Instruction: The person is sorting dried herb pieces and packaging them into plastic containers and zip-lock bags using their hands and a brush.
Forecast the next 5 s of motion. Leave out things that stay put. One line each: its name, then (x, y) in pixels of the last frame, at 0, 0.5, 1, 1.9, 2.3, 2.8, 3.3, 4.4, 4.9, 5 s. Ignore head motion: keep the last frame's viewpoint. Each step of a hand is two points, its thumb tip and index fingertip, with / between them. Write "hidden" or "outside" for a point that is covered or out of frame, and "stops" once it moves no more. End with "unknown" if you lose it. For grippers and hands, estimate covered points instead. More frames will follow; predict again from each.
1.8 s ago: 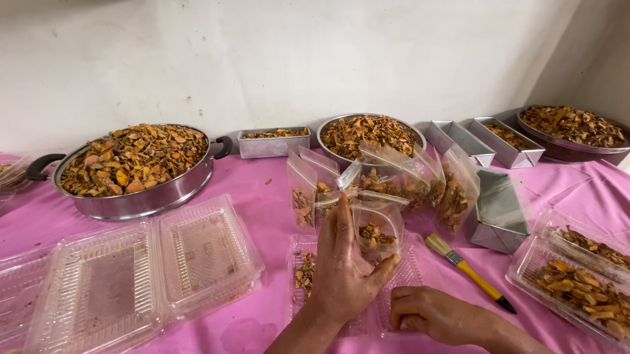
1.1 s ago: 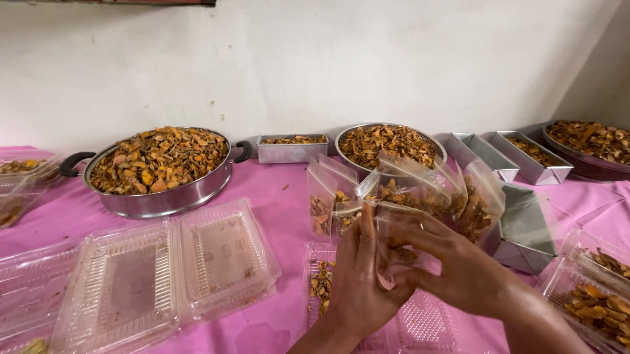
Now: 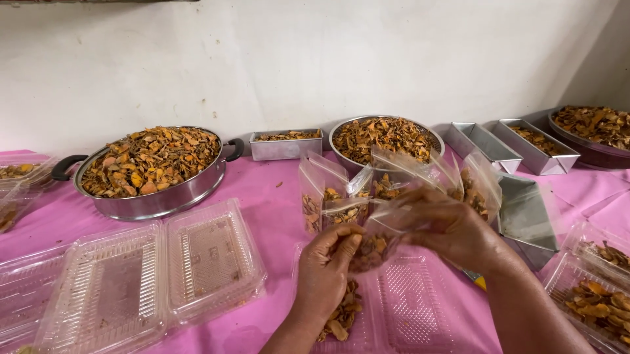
clear zip-lock bag of dried herbs: (378, 240) (382, 238) (378, 238) (387, 242) (376, 262) (385, 263) (389, 272) (389, 244) (365, 257) (369, 254)
left hand: (355, 240)/(362, 233) (368, 244)/(367, 230) (358, 242)/(372, 231) (356, 237)/(365, 231) (362, 239)/(364, 231) (363, 241)/(369, 234) (375, 251)/(377, 238) (349, 235)/(349, 212) (341, 232)/(348, 222) (344, 229)/(356, 223)
right hand: (402, 243)/(392, 227) (410, 222)/(407, 214) (392, 238)/(362, 219) (404, 221)/(380, 229) (378, 240)/(362, 230) (389, 236)/(380, 223) (381, 249)/(366, 239) (426, 217)/(419, 209) (400, 233)/(382, 235) (403, 223)/(388, 217)

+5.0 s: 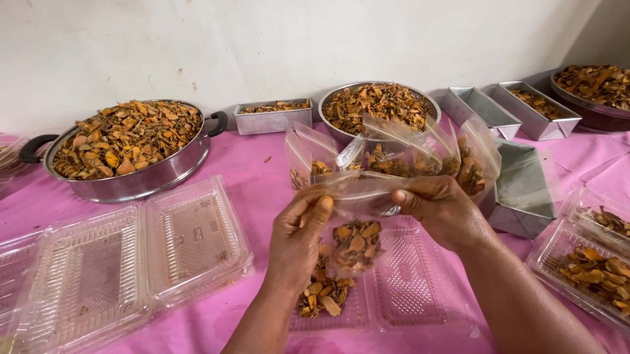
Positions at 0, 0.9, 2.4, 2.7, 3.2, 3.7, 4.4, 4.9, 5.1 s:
clear zip-lock bag of dried herbs: (357, 228) (318, 186) (326, 193) (347, 205) (355, 218) (355, 215) (355, 208) (370, 197) (371, 190)
left hand: (329, 203)/(343, 196) (306, 194)/(308, 156) (335, 222)/(330, 182) (384, 255)/(338, 167) (387, 269)/(353, 179) (390, 266)/(355, 179) (386, 263)/(345, 180) (382, 251)/(315, 164) (375, 241)/(312, 165)
right hand: (393, 194)/(377, 188) (403, 184)/(383, 182) (376, 200)/(373, 195) (373, 211)/(363, 204) (366, 216)/(355, 208) (368, 215)/(354, 201) (359, 230)/(344, 202) (378, 237)/(357, 190) (383, 257)/(367, 167)

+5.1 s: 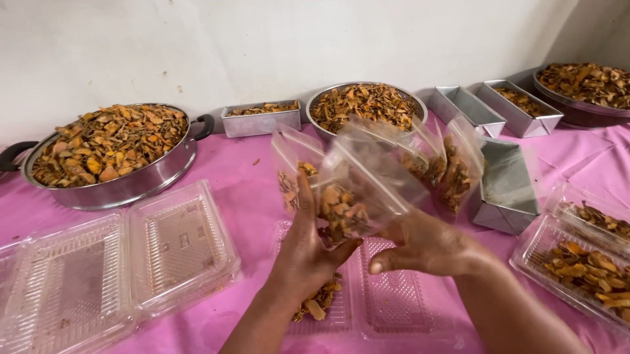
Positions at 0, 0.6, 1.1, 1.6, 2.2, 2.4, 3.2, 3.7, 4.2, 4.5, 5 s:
clear zip-lock bag of dried herbs: (356, 195) (359, 187) (360, 191) (432, 158) (428, 171) (438, 168) (416, 178) stops
left hand: (362, 245)/(297, 170) (340, 223)/(340, 210) (344, 226)/(343, 219) (350, 251)/(354, 242) (361, 277)/(340, 278) (352, 267)/(345, 274) (297, 270)/(323, 258) (315, 310)/(330, 290) (307, 310)/(313, 314) (306, 294)/(311, 300) (311, 278)/(317, 264)
right hand: (368, 262)/(352, 172) (373, 201)/(368, 169) (374, 204)/(370, 187) (438, 162)/(439, 153) (437, 179)/(432, 174) (455, 174)/(452, 168) (464, 171)/(475, 150) outside/(438, 351) (492, 308)/(481, 289) (493, 299)/(482, 277) (497, 286)/(471, 266)

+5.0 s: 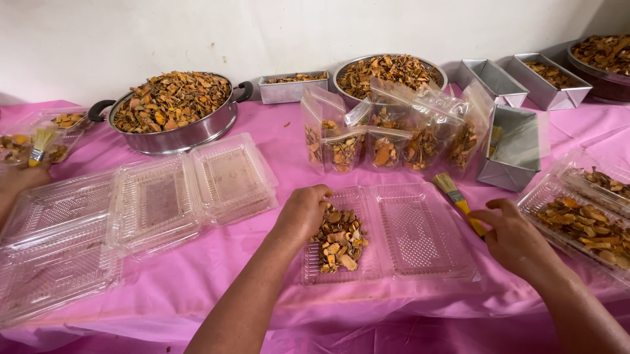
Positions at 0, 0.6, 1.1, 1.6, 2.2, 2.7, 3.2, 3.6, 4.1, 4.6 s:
yellow-handled paintbrush: (468, 211) (482, 203) (458, 219) (438, 218) (524, 235) (497, 245) (410, 230) (447, 212) (517, 228) (494, 234)
small brownish dried herb piece: hidden hidden (359, 206) (366, 206) (404, 228) stops
tan dried herb slice: hidden hidden hidden hidden hidden hidden (340, 216) (353, 220) (393, 228) (393, 228)
left hand: (328, 207)/(334, 198) (322, 206)/(325, 185) (355, 208)/(351, 185) (363, 206)/(355, 180) (369, 210)/(385, 203) (323, 226)/(332, 229) (349, 217)/(351, 214) (358, 221)/(356, 216) (376, 219)/(376, 221) (314, 241)/(331, 245)
right hand: (491, 230)/(470, 214) (509, 212)/(491, 212) (476, 229)/(465, 216) (453, 216)/(444, 211) (543, 237)/(538, 228) (513, 247)/(515, 242) (433, 236)/(431, 231) (482, 209)/(478, 211) (551, 232)/(549, 227) (524, 235)/(524, 231)

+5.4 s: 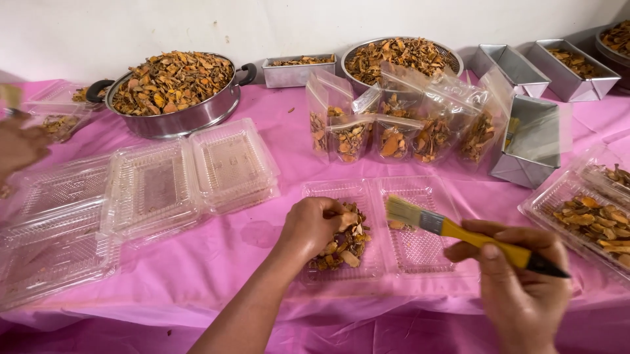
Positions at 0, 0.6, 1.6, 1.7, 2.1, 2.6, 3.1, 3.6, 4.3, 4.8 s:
yellow-handled paintbrush: (470, 236) (448, 229) (522, 239) (527, 240) (413, 229) (458, 209) (529, 228) (485, 237) (412, 238) (407, 237)
orange dried herb slice: (348, 218) (370, 222) (401, 208) stops
yellow-orange dried herb slice: hidden hidden hidden hidden (359, 203) (375, 211) (411, 215) stops
thin dark dried herb piece: hidden hidden hidden hidden hidden hidden hidden hidden (341, 205) (345, 192)
left hand: (357, 217)/(351, 222) (364, 225)/(367, 217) (332, 213)/(343, 223) (336, 213)/(348, 219) (353, 211)/(356, 208) (369, 216)/(370, 215) (361, 226)/(365, 238) (325, 227)/(349, 216) (340, 212)/(340, 205) (345, 205)/(344, 196)
right hand: (485, 251)/(496, 236) (476, 229)/(479, 228) (552, 250)/(564, 243) (552, 250)/(564, 243) (432, 238)/(434, 232) (485, 214)/(486, 215) (559, 239)/(563, 235) (508, 245)/(512, 237) (431, 237)/(431, 232) (432, 239)/(427, 238)

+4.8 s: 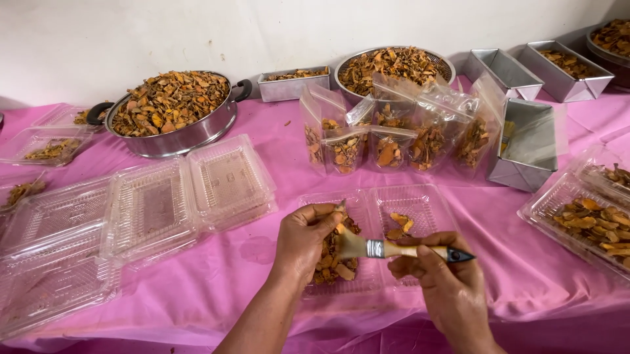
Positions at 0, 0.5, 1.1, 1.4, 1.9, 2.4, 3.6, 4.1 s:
yellow-handled paintbrush: (405, 250) (528, 241) (498, 249) (476, 250) (393, 252) (475, 223) (431, 221) (497, 238)
thin dark dried herb piece: (341, 206) (425, 236) stops
small dried herb chip: hidden hidden hidden hidden (331, 235) (386, 219) hidden hidden
small dried herb chip: hidden hidden hidden hidden hidden hidden (348, 235) (385, 217)
left hand: (341, 218)/(340, 209) (398, 227)/(408, 223) (326, 243)/(335, 254) (326, 234)/(347, 214) (328, 232)/(328, 203) (378, 226)/(392, 208) (346, 237)/(350, 234) (385, 219)/(384, 222)
right hand: (430, 251)/(425, 250) (555, 248)/(563, 247) (522, 256)/(530, 252) (494, 256)/(501, 249) (399, 250)/(393, 243) (490, 231)/(504, 222) (442, 231)/(442, 223) (521, 243)/(530, 236)

